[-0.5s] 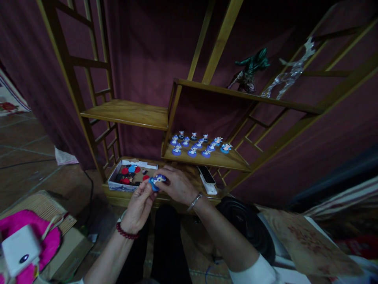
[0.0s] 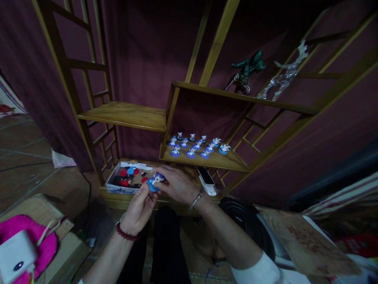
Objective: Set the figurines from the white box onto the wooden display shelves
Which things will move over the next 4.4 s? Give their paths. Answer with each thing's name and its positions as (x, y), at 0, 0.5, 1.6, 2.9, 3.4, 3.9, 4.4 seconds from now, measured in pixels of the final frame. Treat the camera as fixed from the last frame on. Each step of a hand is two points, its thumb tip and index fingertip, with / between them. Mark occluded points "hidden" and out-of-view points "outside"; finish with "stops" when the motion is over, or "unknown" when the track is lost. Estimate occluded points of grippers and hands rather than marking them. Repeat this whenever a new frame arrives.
purple-hatted figurine with light blue base: (155, 181) (156, 178) (163, 183) (164, 175) (170, 177) (181, 180) (186, 178)
left hand: (149, 184)/(152, 182) (150, 182)/(152, 178) (158, 187)/(160, 180) (159, 180)/(161, 174) (167, 182)/(167, 175) (178, 186)/(176, 177) (183, 184)/(181, 176)
right hand: (156, 183)/(151, 175) (155, 181)/(154, 172) (164, 185)/(162, 178) (169, 177)/(166, 166) (172, 179)/(170, 173) (182, 182)/(180, 173) (185, 186)/(185, 173)

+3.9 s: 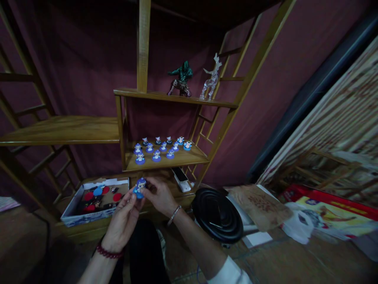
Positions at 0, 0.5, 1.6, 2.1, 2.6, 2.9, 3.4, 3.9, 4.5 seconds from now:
purple-hatted figurine with light blue base: (140, 188) (146, 184) (164, 178) (180, 169) (187, 159) (187, 156) (184, 154) stops
left hand: (137, 195)/(135, 187) (143, 191)/(141, 183) (163, 183)/(159, 181) (177, 180)/(176, 172) (182, 173)/(184, 162) (183, 171)/(186, 159) (183, 168)/(184, 157) stops
right hand: (141, 190)/(140, 181) (145, 194)/(145, 179) (163, 187)/(164, 175) (178, 175)/(179, 167) (186, 165)/(186, 159) (185, 161)/(186, 156) (184, 158)/(185, 153) (183, 157)/(184, 153) (182, 156)/(182, 151)

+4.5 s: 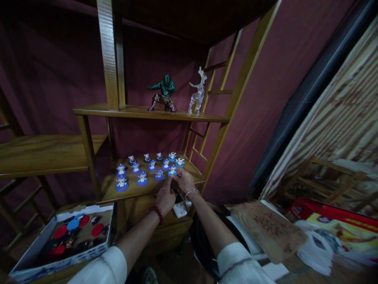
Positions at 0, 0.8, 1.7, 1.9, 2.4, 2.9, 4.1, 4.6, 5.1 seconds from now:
left hand: (173, 191)/(174, 177) (172, 192)/(174, 177) (167, 204)/(174, 181) (167, 203)/(174, 181) (167, 203)/(174, 180) (168, 203)/(174, 180) (167, 204)/(174, 181) (159, 210)/(167, 191) (153, 213)/(159, 191)
right hand: (172, 176)/(172, 170) (173, 177)/(173, 170) (169, 162)/(167, 157) (167, 163)/(163, 157) (167, 166)/(162, 161) (166, 166)/(162, 163) (164, 160)/(160, 157) (160, 176)/(160, 165) (158, 181)/(159, 167)

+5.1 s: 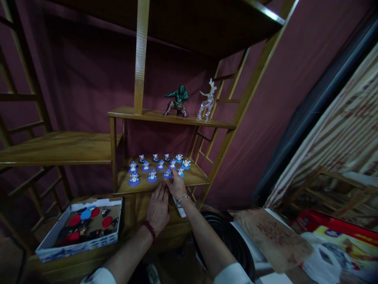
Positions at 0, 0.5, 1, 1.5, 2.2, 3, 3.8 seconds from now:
left hand: (162, 207)/(168, 188) (163, 207)/(169, 194) (162, 207)/(168, 197) (164, 209)/(167, 197) (164, 211)/(168, 203) (163, 210)/(168, 193) (126, 237)/(129, 217)
right hand: (167, 179)/(168, 167) (165, 178)/(170, 167) (165, 177)/(170, 167) (165, 178)/(168, 169) (174, 182)/(174, 174) (166, 197)/(164, 191) (125, 220)/(123, 215)

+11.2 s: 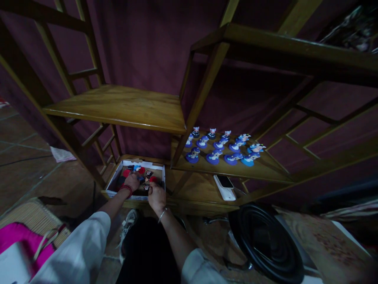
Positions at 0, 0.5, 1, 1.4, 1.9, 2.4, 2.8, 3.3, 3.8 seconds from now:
small dark figurine with light blue base: (141, 178) (143, 181) (147, 185) stops
left hand: (138, 179)/(139, 177) (143, 181)/(145, 180) (143, 183)/(145, 182) (143, 185)/(146, 180) (143, 183)/(145, 180) (147, 181)/(146, 179) (147, 182)/(147, 178) (147, 184)/(148, 176) (145, 186)/(149, 177)

